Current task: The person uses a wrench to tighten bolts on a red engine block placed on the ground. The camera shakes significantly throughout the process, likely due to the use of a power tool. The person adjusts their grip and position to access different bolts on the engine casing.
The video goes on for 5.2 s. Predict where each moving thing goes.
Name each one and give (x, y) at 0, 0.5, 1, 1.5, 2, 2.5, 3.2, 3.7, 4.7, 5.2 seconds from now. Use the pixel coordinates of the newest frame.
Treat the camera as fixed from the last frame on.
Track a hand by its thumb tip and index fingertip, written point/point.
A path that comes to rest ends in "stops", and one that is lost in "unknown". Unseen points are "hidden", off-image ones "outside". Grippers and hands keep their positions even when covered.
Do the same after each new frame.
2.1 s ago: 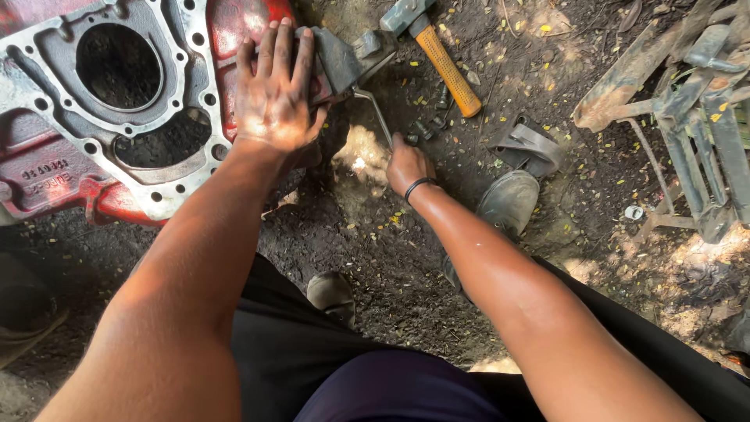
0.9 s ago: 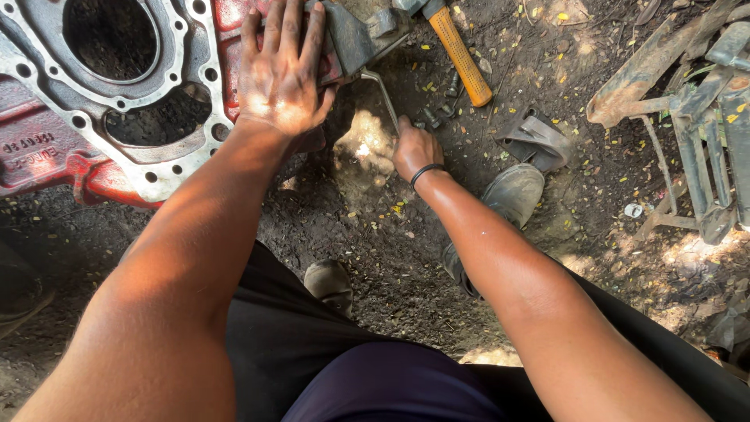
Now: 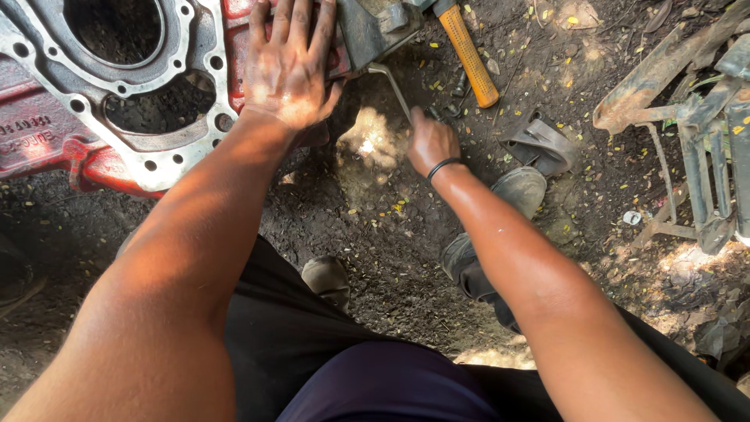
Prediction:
silver offset ring wrench: (412, 123) (408, 130) (401, 140) (408, 143) (411, 158) (420, 172) (409, 138) (409, 158) (403, 140) (408, 139)
left hand: (340, 82)/outside (338, 85)/(322, 4) (342, 84)/outside (343, 77)/outside (323, 49)/outside (314, 27)/outside (310, 51)/outside (314, 73)/outside (337, 84)/outside (338, 82)/outside
right hand: (410, 130)/(415, 121) (408, 137)/(411, 132) (404, 145)/(404, 139) (406, 157)/(405, 149) (415, 158)/(424, 194) (424, 169)/(429, 205) (379, 175)/(430, 178) (385, 132)/(389, 132) (403, 148)/(407, 126) (407, 148)/(412, 129)

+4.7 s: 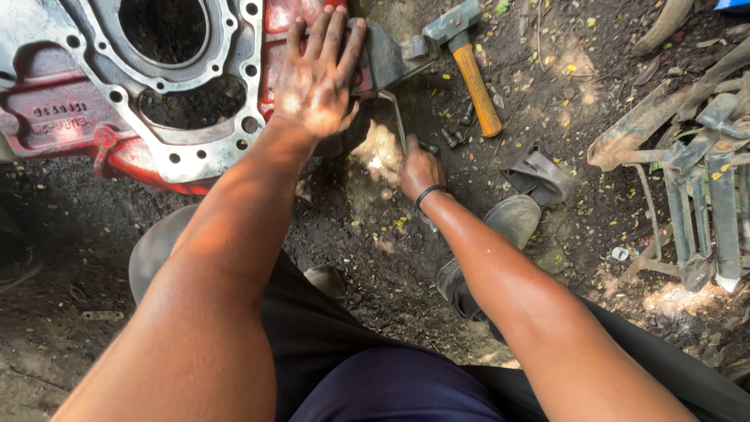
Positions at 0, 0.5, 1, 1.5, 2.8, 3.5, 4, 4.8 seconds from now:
silver offset ring wrench: (405, 154) (410, 153) (417, 152) (418, 169) (424, 135) (447, 194) (421, 201) (397, 157)
left hand: (354, 99)/(357, 15) (356, 97)/(358, 16) (356, 76)/outside (335, 38)/outside (344, 87)/outside (332, 91)/(318, 27) (415, 158)/(404, 161) (383, 119)/(375, 129)
right hand: (404, 161)/(411, 142) (408, 161)/(414, 145) (414, 168)/(418, 194) (416, 164)/(417, 188) (419, 148)/(427, 154) (444, 200)/(443, 209) (438, 225)/(439, 216) (409, 175)/(406, 170)

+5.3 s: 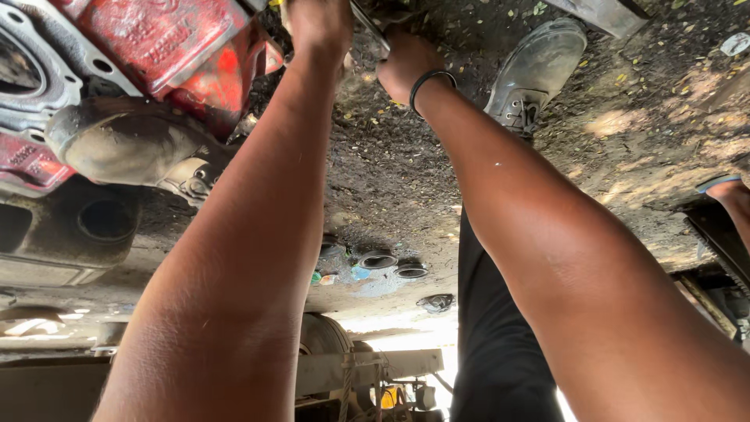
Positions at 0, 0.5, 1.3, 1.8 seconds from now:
silver offset ring wrench: (373, 30) (392, 62) (358, 39) (312, 29)
left hand: outside/(331, 5) (366, 3)/(360, 10) (394, 48)/(394, 65) (368, 49)/(367, 62)
right hand: (389, 63)/(390, 43) (384, 75)/(406, 78) (393, 126)/(401, 124) (302, 124)/(340, 109)

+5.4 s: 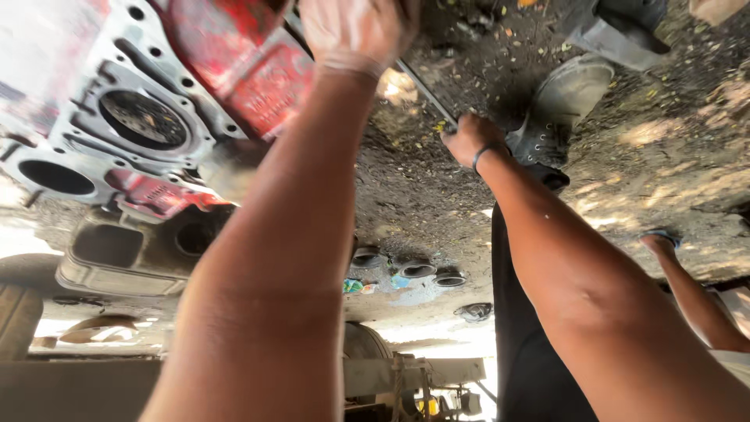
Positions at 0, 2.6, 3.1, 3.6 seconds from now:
silver offset ring wrench: (420, 86) (412, 71) (417, 80) (406, 83)
right hand: (440, 137)/(461, 140) (441, 80)/(435, 65) (438, 99)/(437, 89) (423, 118)/(439, 122)

